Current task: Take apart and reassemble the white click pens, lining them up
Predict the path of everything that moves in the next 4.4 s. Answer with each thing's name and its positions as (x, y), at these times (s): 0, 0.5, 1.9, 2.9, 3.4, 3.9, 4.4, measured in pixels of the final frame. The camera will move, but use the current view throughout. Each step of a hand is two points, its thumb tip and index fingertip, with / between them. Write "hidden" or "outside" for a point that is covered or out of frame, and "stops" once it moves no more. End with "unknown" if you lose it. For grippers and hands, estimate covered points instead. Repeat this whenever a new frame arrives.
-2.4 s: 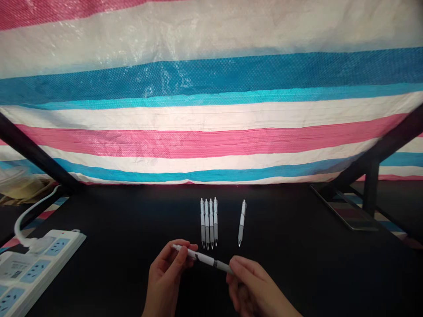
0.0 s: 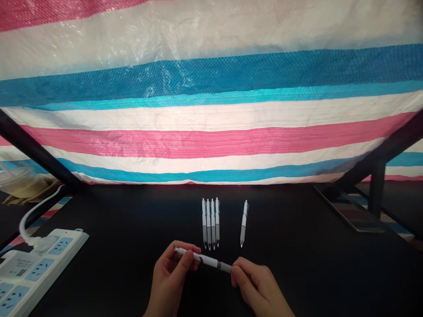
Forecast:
white click pen with grey grip: (210, 262) (208, 257) (209, 261) (202, 272) (201, 267) stops
left hand: (194, 248)/(197, 250) (191, 245)/(194, 245) (190, 247)/(193, 246) (197, 240)/(194, 229) (196, 237)/(190, 225) (196, 236)/(191, 226) (194, 233)/(189, 222)
right hand: (230, 261)/(234, 288) (232, 259)/(226, 266) (229, 270)/(237, 294) (227, 290)/(204, 278) (226, 285)/(205, 277) (227, 292)/(204, 277) (227, 295)/(204, 276)

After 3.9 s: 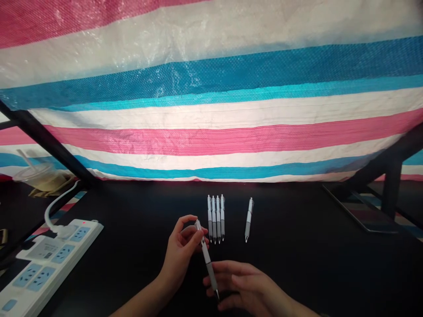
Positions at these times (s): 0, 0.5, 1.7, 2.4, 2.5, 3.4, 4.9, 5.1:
white click pen with grey grip: (208, 259) (207, 256) (207, 217) stops
white click pen with grey grip: (249, 220) (249, 220) (249, 222) (239, 250) (230, 255) (222, 258) (221, 253) (219, 253)
left hand: (202, 229)/(197, 220) (201, 226)/(195, 216) (204, 239)/(206, 229) (208, 248)/(207, 238) (206, 245)/(206, 242) (197, 248)/(198, 252) (195, 246)/(198, 251) (193, 244)/(196, 249)
right hand: (232, 280)/(210, 267) (232, 283)/(211, 266) (252, 237)/(241, 239) (254, 242)/(261, 250) (247, 249)/(251, 255) (233, 263)/(223, 254) (237, 250)/(231, 259) (243, 239)/(234, 273)

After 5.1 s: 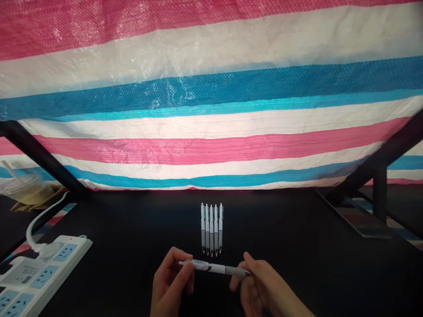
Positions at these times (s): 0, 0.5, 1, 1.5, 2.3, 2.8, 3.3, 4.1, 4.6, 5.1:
left hand: (189, 259)/(192, 264) (189, 258)/(191, 265) (185, 259)/(189, 263) (186, 258)/(189, 263) (185, 259)/(189, 264) (184, 257)/(186, 262) (181, 256)/(184, 261) (192, 257)/(192, 268) stops
right hand: (240, 252)/(233, 290) (231, 267)/(228, 266) (239, 254)/(245, 285) (236, 264)/(243, 274) (239, 260)/(245, 275) (258, 262)/(263, 270) (262, 260)/(266, 269) (233, 267)/(230, 266) (236, 265)/(233, 281) (233, 266)/(231, 267)

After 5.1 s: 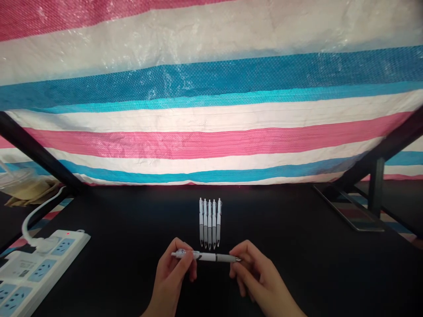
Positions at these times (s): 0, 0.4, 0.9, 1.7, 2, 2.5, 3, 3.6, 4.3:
white click pen with grey grip: (207, 257) (207, 258) (208, 255) (208, 257) (205, 256) (202, 266) (201, 265) stops
left hand: (192, 249)/(193, 259) (192, 247)/(193, 260) (195, 246)/(196, 251) (198, 249)/(199, 248) (195, 244)/(197, 238) (199, 242)/(192, 224) (197, 242)/(190, 225) (195, 238)/(187, 223) (195, 238)/(189, 223)
right hand: (231, 258)/(229, 260) (229, 257)/(230, 268) (231, 255)/(228, 265) (226, 263)/(225, 279) (220, 272)/(216, 282) (223, 279)/(214, 276) stops

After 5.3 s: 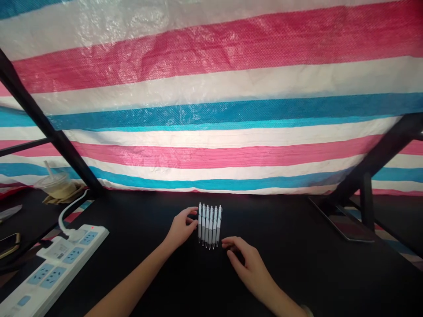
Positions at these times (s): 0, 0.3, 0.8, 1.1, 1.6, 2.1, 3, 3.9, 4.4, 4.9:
white click pen with grey grip: (204, 225) (204, 225) (214, 232) (217, 234) (220, 234) stops
white click pen with grey grip: (200, 224) (199, 224) (210, 234) (214, 236) (216, 235) (216, 234) (216, 234) (216, 234) (218, 229) (217, 241)
white click pen with grey grip: (207, 226) (207, 226) (218, 233) (222, 235) (224, 235) stops
white click pen with grey grip: (211, 227) (211, 226) (222, 234) (225, 235) (228, 236) (230, 233) stops
white click pen with grey grip: (215, 227) (214, 226) (226, 234) (230, 236) (232, 237) (232, 237) (234, 232) stops
white click pen with grey grip: (219, 226) (219, 225) (230, 233) (234, 236) (236, 237) (236, 237) (235, 236) (237, 232) stops
left hand: (199, 220)/(201, 208) (204, 248)/(209, 224) (218, 258)/(222, 240) (223, 263)/(226, 241) (220, 257)/(224, 239) (210, 242)/(216, 236) (205, 244)/(208, 243) (208, 253)/(217, 248) (203, 240)/(206, 238) (201, 238)/(201, 235)
right hand: (228, 250)/(221, 243) (224, 262)/(215, 233) (234, 249)/(223, 238) (239, 250)/(228, 243) (238, 246)/(230, 242) (236, 242)/(229, 243) (239, 254)/(238, 239) (235, 251)/(233, 235) (218, 260)/(210, 249) (218, 268)/(210, 272)

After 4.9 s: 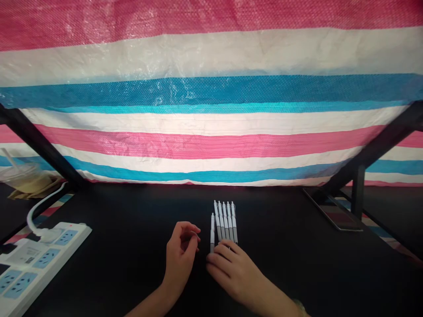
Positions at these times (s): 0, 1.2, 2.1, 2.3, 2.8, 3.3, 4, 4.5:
white click pen with grey grip: (212, 237) (210, 250) (208, 247) (208, 249) (207, 248) (207, 247) (204, 243) (198, 237)
left hand: (195, 235)/(195, 231) (210, 236)/(209, 229) (208, 230)/(206, 226) (208, 230)/(206, 225) (207, 229)/(204, 225) (206, 229)/(204, 225) (203, 226)/(200, 224) (195, 218)/(193, 217)
right hand: (214, 266)/(204, 270) (211, 268)/(211, 283) (213, 264)/(209, 277) (213, 265)/(207, 274) (212, 275)/(208, 276) (213, 268)/(209, 275) (211, 289)/(219, 280) (213, 298)/(220, 283)

